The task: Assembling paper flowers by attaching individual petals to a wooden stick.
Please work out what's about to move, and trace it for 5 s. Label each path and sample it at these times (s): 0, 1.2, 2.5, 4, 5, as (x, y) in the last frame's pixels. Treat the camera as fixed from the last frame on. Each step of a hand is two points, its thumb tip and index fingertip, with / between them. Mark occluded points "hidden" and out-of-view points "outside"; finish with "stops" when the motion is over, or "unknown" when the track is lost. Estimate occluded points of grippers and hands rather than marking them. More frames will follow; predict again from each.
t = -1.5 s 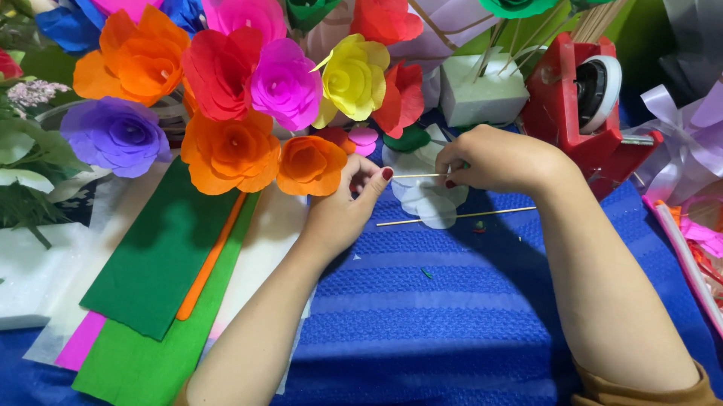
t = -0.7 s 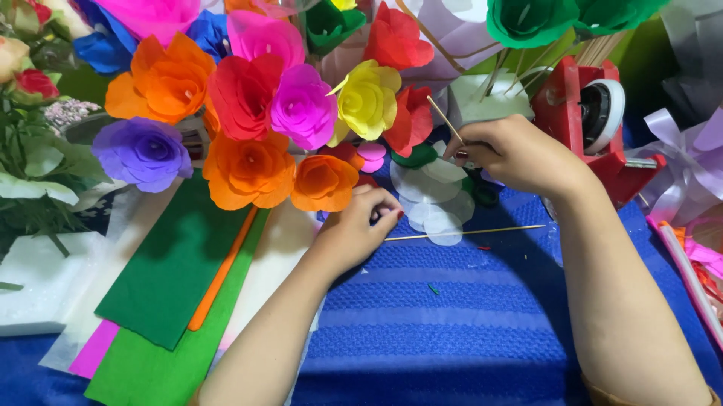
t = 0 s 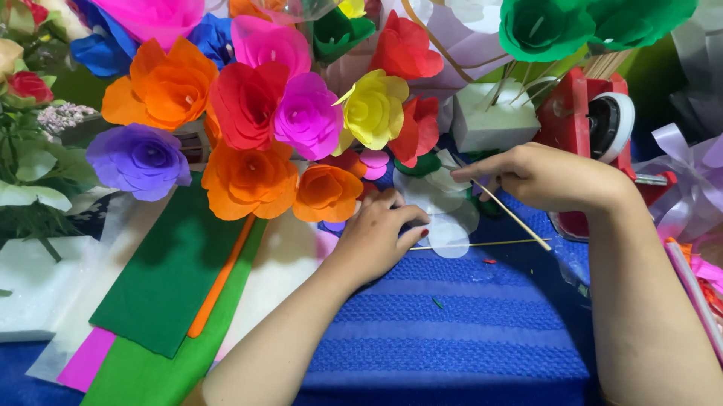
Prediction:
thin wooden stick: (502, 204) (457, 205) (456, 200) (505, 262) (502, 259)
white round paper petal: (447, 236) (404, 213) (385, 199) (427, 249) (425, 249)
left hand: (426, 233)/(425, 223) (407, 213)/(402, 212) (388, 212)/(379, 184) (427, 262)/(435, 243) (426, 259)/(447, 253)
right hand: (515, 180)/(453, 180) (479, 211)/(462, 225) (478, 197)/(439, 205) (472, 268)/(451, 253) (471, 269)/(448, 256)

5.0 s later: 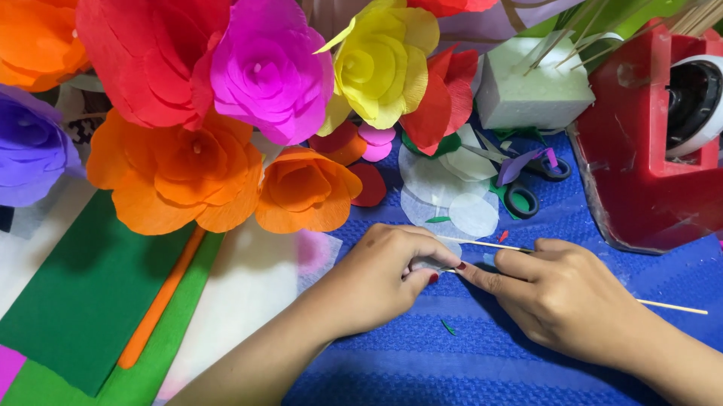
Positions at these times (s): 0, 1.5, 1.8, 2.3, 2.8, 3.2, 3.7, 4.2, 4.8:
white round paper petal: (434, 262) (450, 258) (454, 255) (435, 247) (434, 246) (434, 245) (437, 248) (439, 249) (446, 252)
left hand: (433, 272)/(461, 267) (434, 266)/(468, 268) (443, 263)/(473, 269) (433, 263)/(458, 257) (433, 256)/(463, 248) (433, 256)/(465, 247) (434, 259)/(466, 250) (434, 260)/(470, 250) (446, 263)/(478, 255)
right hand: (490, 286)/(460, 267) (484, 287)/(472, 272) (490, 297)/(472, 274) (493, 273)/(474, 259) (495, 272)/(481, 256) (495, 272)/(479, 256) (493, 274)/(479, 258) (493, 269)/(482, 263) (492, 266)/(488, 266)

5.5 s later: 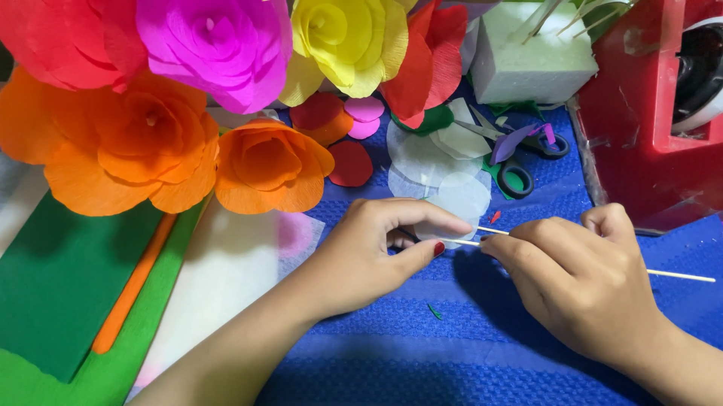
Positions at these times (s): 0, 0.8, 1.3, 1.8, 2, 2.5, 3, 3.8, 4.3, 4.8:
thin wooden stick: (571, 258) (575, 257) (575, 257) (558, 253) (563, 248) (549, 236) (499, 171) (491, 170) (505, 179) (514, 175)
white round paper petal: (445, 229) (456, 242) (447, 235) (440, 236) (439, 237) (435, 231) (391, 166) (392, 181) (397, 180) (401, 187)
left hand: (438, 244)/(471, 232) (459, 265)/(485, 245) (455, 250)/(477, 224) (457, 245)/(472, 227) (458, 246)/(470, 227) (449, 236)/(463, 218) (400, 170)/(402, 137) (401, 166)/(416, 156) (394, 180)/(415, 155) (400, 174)/(434, 164)
right hand: (508, 238)/(490, 240) (518, 249)/(495, 253) (506, 259)/(487, 243) (500, 249)/(486, 242) (504, 245)/(485, 243) (496, 226)/(473, 232) (466, 164)/(455, 170) (477, 163)/(454, 173) (477, 174)/(458, 187) (484, 170)/(463, 184)

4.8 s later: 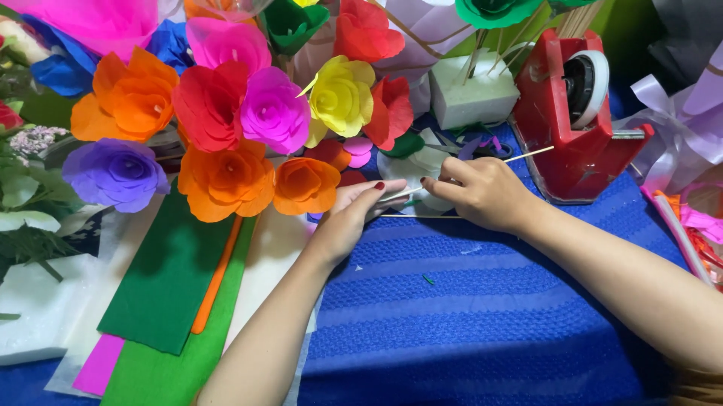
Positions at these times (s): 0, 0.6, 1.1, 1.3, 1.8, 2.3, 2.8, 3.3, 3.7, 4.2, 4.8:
thin wooden stick: (465, 175) (469, 182) (461, 198) (461, 200) (470, 191) (474, 190) (472, 188) (461, 196) (467, 199) (464, 199) (456, 198)
white round paper petal: (390, 195) (391, 197) (394, 194) (403, 198) (405, 195) (400, 194) (398, 194) (400, 201) stops
small piece of clear tape: hidden hidden hidden hidden hidden hidden hidden hidden (645, 88) (621, 153) (612, 156)
left hand: (387, 185)/(410, 176) (400, 192)/(401, 171) (403, 190)/(407, 171) (407, 195)/(417, 177) (404, 196)/(418, 180) (399, 193)/(412, 174) (394, 194)/(406, 183) (395, 206)/(404, 194) (394, 208)/(406, 195) (395, 208)/(406, 194) (390, 206)/(393, 207)
right hand: (445, 175)/(434, 187) (450, 180)/(428, 192) (444, 188)/(428, 200) (444, 188)/(431, 201) (447, 183)/(434, 192) (444, 184)/(431, 192) (445, 183)/(431, 190) (573, 86)/(606, 54) (640, 88)/(662, 66) (626, 155)/(658, 147) (624, 143)/(662, 146)

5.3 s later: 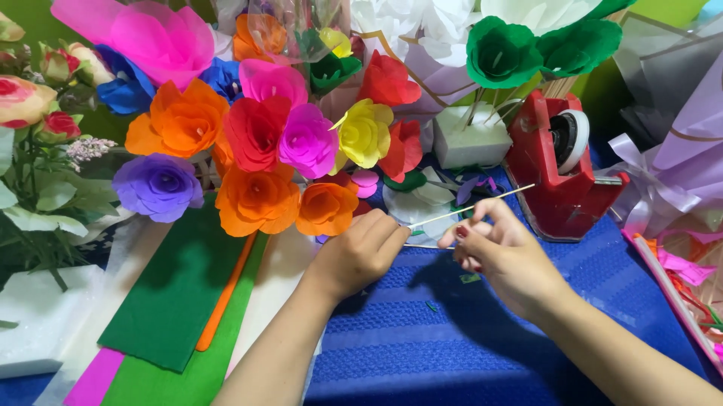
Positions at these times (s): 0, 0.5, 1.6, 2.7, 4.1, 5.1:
thin wooden stick: (463, 210) (476, 202) (487, 196) (497, 187) (482, 226) (461, 236)
small piece of clear tape: (454, 235) (423, 233) (423, 223) hidden hidden hidden
left hand: (400, 226)/(399, 234) (411, 236)/(413, 241) (404, 221)/(412, 211) (422, 235)/(429, 231) (415, 228)/(424, 226) (420, 224)/(425, 221)
right hand: (457, 231)/(473, 216) (430, 230)/(450, 217) (426, 235)/(434, 204) (472, 200)/(456, 203) (472, 215)/(448, 223) (455, 234)/(436, 236)

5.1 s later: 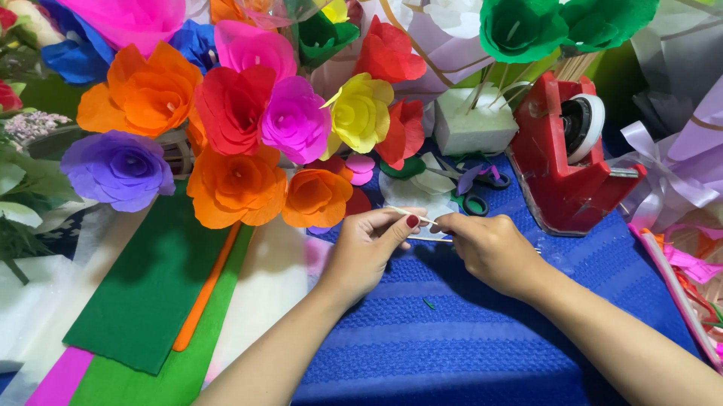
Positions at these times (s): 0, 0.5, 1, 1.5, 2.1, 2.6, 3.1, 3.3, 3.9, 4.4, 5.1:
thin wooden stick: (461, 230) (462, 227) (467, 232) (466, 233) (464, 243) (462, 242) (467, 246) (473, 248) (467, 234) (483, 226) (482, 240)
white round paper petal: (407, 212) (399, 203) (411, 215) (406, 213) (411, 223) (410, 219) (413, 226) (418, 231) (406, 227) (408, 229) (415, 235)
left hand: (418, 217)/(423, 213) (410, 203)/(413, 208) (423, 213)/(426, 211) (420, 211)/(424, 214) (424, 219)/(431, 224) (424, 214)/(429, 229) (427, 223)/(435, 232) (434, 225)/(443, 236) (414, 226)/(419, 218) (393, 229)/(414, 225) (411, 235)/(408, 241)
right hand: (454, 227)/(434, 229) (447, 217)/(444, 227) (460, 223)/(443, 234) (456, 225)/(454, 235) (454, 236)/(452, 263) (448, 239)/(443, 244) (452, 238)/(457, 271) (459, 243)/(473, 276) (461, 231)/(458, 240) (471, 223)/(469, 226) (633, 140)/(651, 128)

